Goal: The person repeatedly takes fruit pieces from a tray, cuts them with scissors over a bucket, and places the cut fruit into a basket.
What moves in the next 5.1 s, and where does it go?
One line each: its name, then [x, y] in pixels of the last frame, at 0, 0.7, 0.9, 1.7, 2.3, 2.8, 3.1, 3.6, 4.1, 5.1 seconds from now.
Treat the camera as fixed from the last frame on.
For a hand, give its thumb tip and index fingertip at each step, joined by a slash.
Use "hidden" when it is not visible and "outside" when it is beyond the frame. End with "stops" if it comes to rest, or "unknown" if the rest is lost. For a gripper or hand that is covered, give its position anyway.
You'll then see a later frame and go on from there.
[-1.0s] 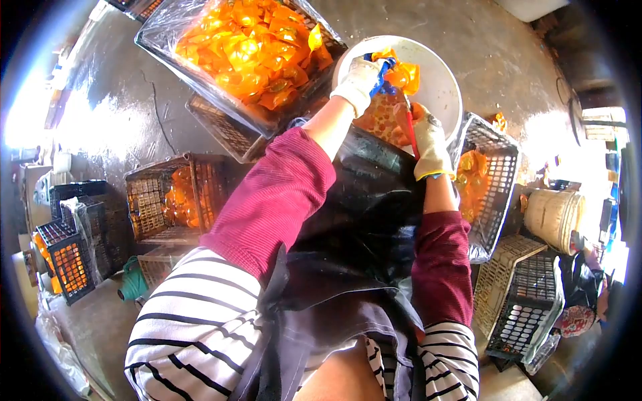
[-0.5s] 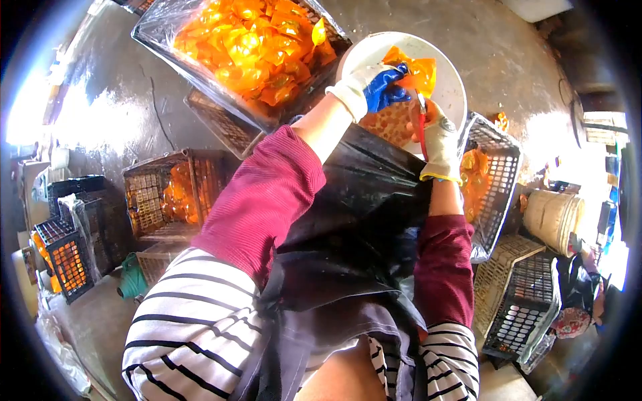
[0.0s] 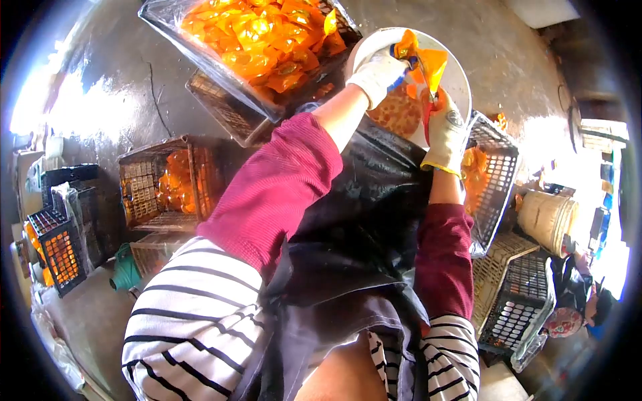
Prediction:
red-handled scissors: [427, 113] [430, 118] [450, 132] [447, 123] [423, 121] [427, 109] [420, 108] [418, 110] [418, 112] [426, 115]
orange fruit piece: [425, 61] [435, 67] [490, 79] hidden hidden hidden hidden hidden hidden hidden
orange fruit piece: hidden hidden hidden [275, 51] [401, 57] [419, 58] [409, 58] [413, 74] [414, 74] [425, 74]
left hand: [412, 64]/[403, 54] [419, 77]/[420, 58] [364, 49]/[359, 45] [268, 42]/[278, 35] [398, 42]/[408, 38] [412, 64]/[409, 51] [394, 67]/[395, 60] [392, 73]/[391, 80] [395, 58]/[391, 53] [417, 71]/[411, 52]
right hand: [429, 97]/[435, 89] [436, 104]/[429, 98] [462, 99]/[454, 93] [472, 113]/[452, 97] [416, 110]/[413, 104] [417, 101]/[414, 97] [408, 103]/[411, 99] [408, 103]/[412, 95] [409, 107]/[410, 102] [428, 103]/[430, 100]

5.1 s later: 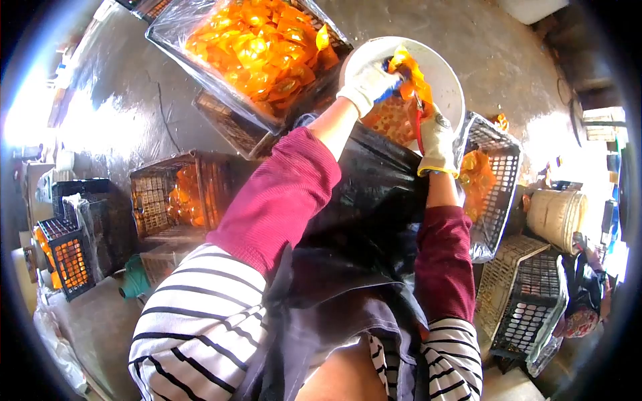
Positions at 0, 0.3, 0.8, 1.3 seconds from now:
red-handled scissors: [418, 118] [431, 115] [457, 129] [447, 129]
orange fruit piece: [412, 77] [425, 67] hidden hidden
left hand: [404, 75]/[397, 58] [403, 70]/[399, 47] [268, 59]/[262, 35] [245, 49]/[251, 46]
right hand: [419, 106]/[421, 103] [433, 104]/[430, 98] [485, 116]/[464, 99] [464, 108]/[445, 96]

